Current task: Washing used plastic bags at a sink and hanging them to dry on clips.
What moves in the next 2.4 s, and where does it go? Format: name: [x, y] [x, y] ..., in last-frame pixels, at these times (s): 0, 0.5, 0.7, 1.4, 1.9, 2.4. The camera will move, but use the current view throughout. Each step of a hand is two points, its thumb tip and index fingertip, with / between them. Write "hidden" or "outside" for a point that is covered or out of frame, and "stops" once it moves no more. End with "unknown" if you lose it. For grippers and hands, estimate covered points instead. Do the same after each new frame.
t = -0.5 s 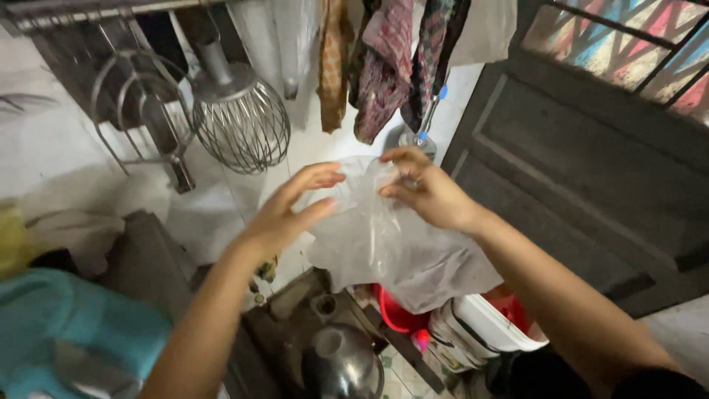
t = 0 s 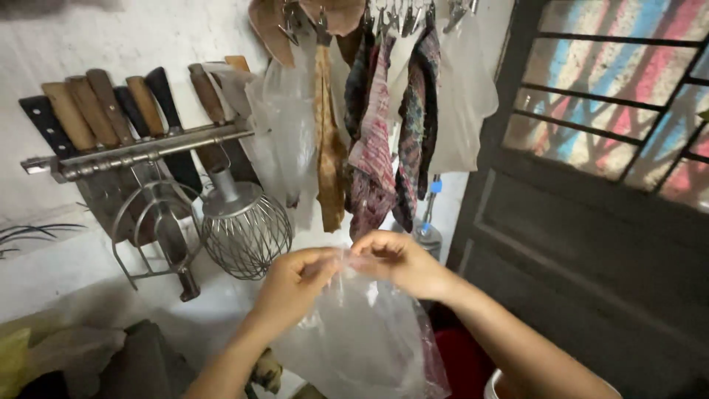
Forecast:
clear plastic bag: [360, 332] [354, 236] [343, 207] [321, 136] [341, 119] [356, 114]
metal hanging clip: hidden [339, 25] [339, 25] [337, 34] [357, 20] hidden
left hand: [334, 266]/[340, 260] [340, 173]/[333, 165] [332, 143]/[325, 145] [315, 69]/[309, 70] [328, 45]/[322, 45] [270, 260]/[266, 244]
right hand: [360, 264]/[353, 260] [367, 169]/[363, 172] [358, 142]/[348, 143] [327, 13]/[335, 42] [344, 28]/[337, 37] [359, 296]/[356, 298]

